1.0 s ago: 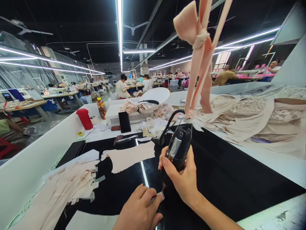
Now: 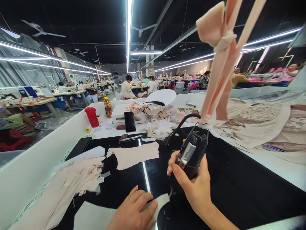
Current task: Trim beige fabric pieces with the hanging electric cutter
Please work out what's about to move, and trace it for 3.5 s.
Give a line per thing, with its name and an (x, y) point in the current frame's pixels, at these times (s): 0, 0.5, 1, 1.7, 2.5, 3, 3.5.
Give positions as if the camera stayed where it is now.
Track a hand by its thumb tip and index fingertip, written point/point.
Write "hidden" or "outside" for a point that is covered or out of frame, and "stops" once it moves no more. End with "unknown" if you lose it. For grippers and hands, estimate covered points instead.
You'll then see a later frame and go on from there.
black electric cutter: (190, 157) (189, 154) (180, 154) (190, 159) (193, 159) (192, 161) (206, 175)
left hand: (157, 214)/(157, 205) (158, 212)/(158, 206) (161, 213)/(159, 205) (160, 214)/(158, 206) (159, 216)/(159, 207) (149, 213)/(155, 202) unknown
right hand: (170, 160)/(180, 154) (171, 156)/(180, 154) (163, 157)/(171, 154) (171, 161)/(179, 157) (172, 162)/(180, 159) (172, 165)/(181, 160) (179, 177)/(190, 175)

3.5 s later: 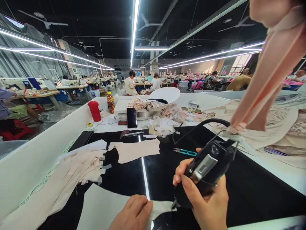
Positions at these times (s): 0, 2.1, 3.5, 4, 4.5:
black electric cutter: (207, 171) (213, 186) (183, 170) (182, 170) (188, 179)
right hand: (180, 172)/(190, 170) (187, 185)/(194, 181) (161, 172)/(171, 169) (160, 172)/(170, 170) (162, 178)/(176, 174)

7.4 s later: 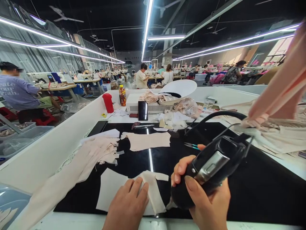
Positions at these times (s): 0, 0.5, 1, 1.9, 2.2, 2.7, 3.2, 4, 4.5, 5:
black electric cutter: (212, 171) (205, 172) (203, 174) (207, 174) (210, 172) (202, 168) (201, 168) (190, 154) (186, 156) (199, 168)
beige fabric piece: (134, 190) (133, 194) (137, 198) (133, 193) (131, 191) (130, 190) (131, 191) (133, 192) (135, 198) (137, 199)
left hand: (142, 194)/(147, 184) (138, 196)/(140, 187) (146, 173)/(148, 173) unknown
right hand: (185, 172)/(199, 150) (181, 172)/(191, 159) (183, 170)/(192, 155) (183, 173)/(195, 153) (184, 170)/(197, 149) (179, 167)/(193, 148) (179, 166)/(192, 148) (168, 155)/(181, 143) (166, 158)/(176, 151) (176, 167)/(190, 148)

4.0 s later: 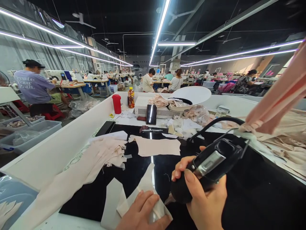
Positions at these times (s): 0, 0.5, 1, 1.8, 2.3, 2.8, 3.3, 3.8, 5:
black electric cutter: (209, 167) (205, 168) (222, 185) (213, 178) (205, 171) (214, 177) (211, 178) (212, 178) (194, 162)
beige fabric piece: (139, 198) (141, 205) (143, 206) (146, 209) (146, 208) (151, 210) (157, 213) (155, 211) (156, 208)
left hand: (162, 219)/(170, 215) (166, 225)/(166, 213) unknown
right hand: (183, 165)/(198, 154) (182, 168)/(193, 162) (195, 180)/(208, 161) (187, 173)/(203, 154) (180, 167)/(195, 155) (187, 173)/(202, 161) (183, 172)/(195, 171) (185, 172)/(195, 170) (172, 161)/(185, 158)

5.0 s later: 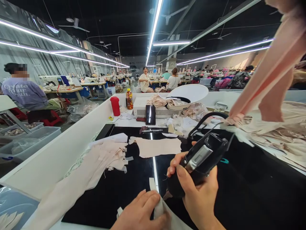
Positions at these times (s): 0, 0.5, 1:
black electric cutter: (198, 162) (193, 162) (193, 159)
left hand: (163, 219)/(166, 213) (164, 225)/(162, 201) (161, 227)/(161, 201)
right hand: (175, 162)/(188, 159) (171, 161)/(182, 161) (171, 158)/(182, 155)

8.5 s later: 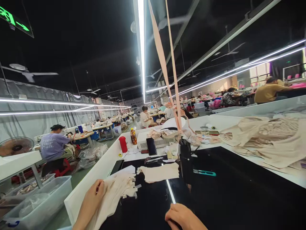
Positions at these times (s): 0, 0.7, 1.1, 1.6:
beige fabric piece: (109, 195) (134, 205) (144, 210) (153, 209)
left hand: (104, 182)/(105, 188) (141, 184)/(138, 195) (153, 191)/(151, 202) (169, 191)/(167, 200)

